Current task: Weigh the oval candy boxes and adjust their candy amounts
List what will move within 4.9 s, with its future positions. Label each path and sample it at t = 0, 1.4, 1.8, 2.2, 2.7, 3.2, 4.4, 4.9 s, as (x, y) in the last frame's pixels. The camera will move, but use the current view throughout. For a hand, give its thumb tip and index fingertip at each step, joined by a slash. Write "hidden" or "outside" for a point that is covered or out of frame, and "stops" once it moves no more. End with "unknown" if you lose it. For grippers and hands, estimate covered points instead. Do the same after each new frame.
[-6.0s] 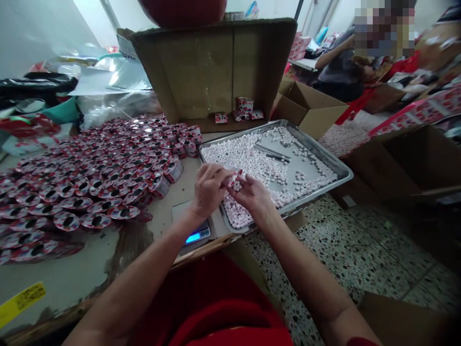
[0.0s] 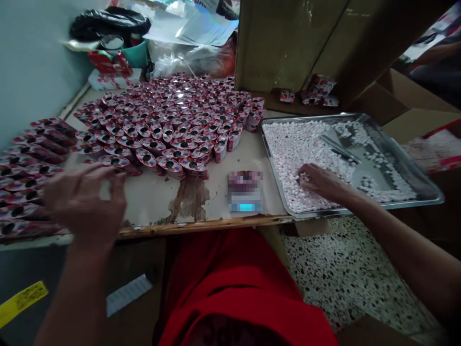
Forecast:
oval red candy box: (245, 181) (260, 159) (247, 180) stops
left hand: (134, 182)/(115, 170) (270, 167)/(255, 159) (234, 188)/(220, 170) (208, 191)/(200, 183) (226, 193)/(221, 186) (216, 194)/(213, 187) (219, 192)/(214, 185) (220, 191)/(214, 185)
right hand: (300, 179)/(298, 177) (302, 159)/(306, 158) (306, 170)/(310, 167) (317, 168)/(319, 166) (262, 171)/(266, 171) (248, 179)/(243, 179) (267, 178)/(261, 172) (255, 176)/(254, 178)

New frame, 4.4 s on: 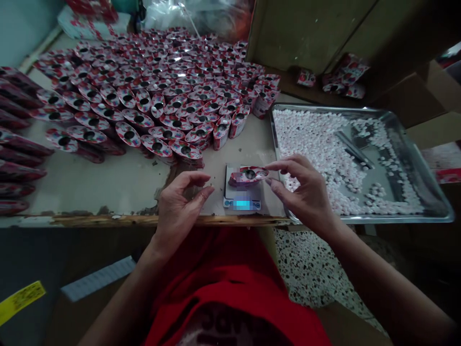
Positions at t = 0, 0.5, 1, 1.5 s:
right hand: (273, 178)/(266, 170) (258, 173)/(256, 175) (297, 173)/(294, 168) (298, 183)/(296, 182)

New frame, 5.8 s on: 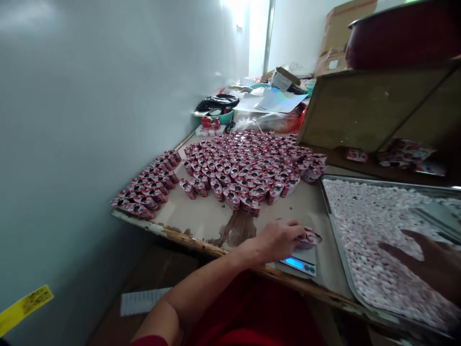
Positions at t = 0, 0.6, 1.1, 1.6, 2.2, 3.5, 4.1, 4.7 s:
oval red candy box: (305, 237) (306, 233) (306, 233) (338, 230) (370, 226) (302, 232) stops
left hand: (304, 242)/(306, 242) (227, 227)/(226, 220) (273, 235)/(271, 218) (325, 228)/(336, 225) (356, 221)/(372, 223) (263, 221)/(260, 209) (273, 229)/(267, 209) (278, 236)/(275, 215)

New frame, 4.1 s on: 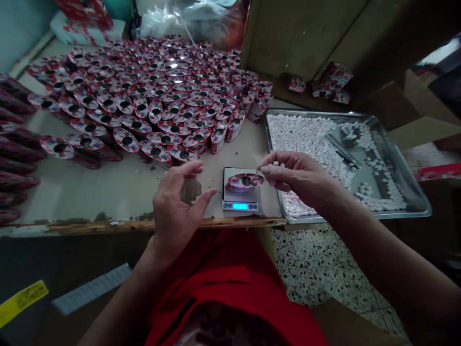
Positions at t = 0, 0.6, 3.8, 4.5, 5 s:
oval red candy box: (43, 104) (43, 104) (62, 82) (246, 183) (246, 183)
left hand: (213, 188)/(201, 165) (221, 192)/(214, 169) (73, 90)/(55, 88) (209, 191)/(208, 183) (216, 193)/(214, 178)
right hand: (259, 169)/(261, 173) (299, 145)/(302, 152) (306, 156)/(303, 156) (296, 175)/(294, 173) unknown

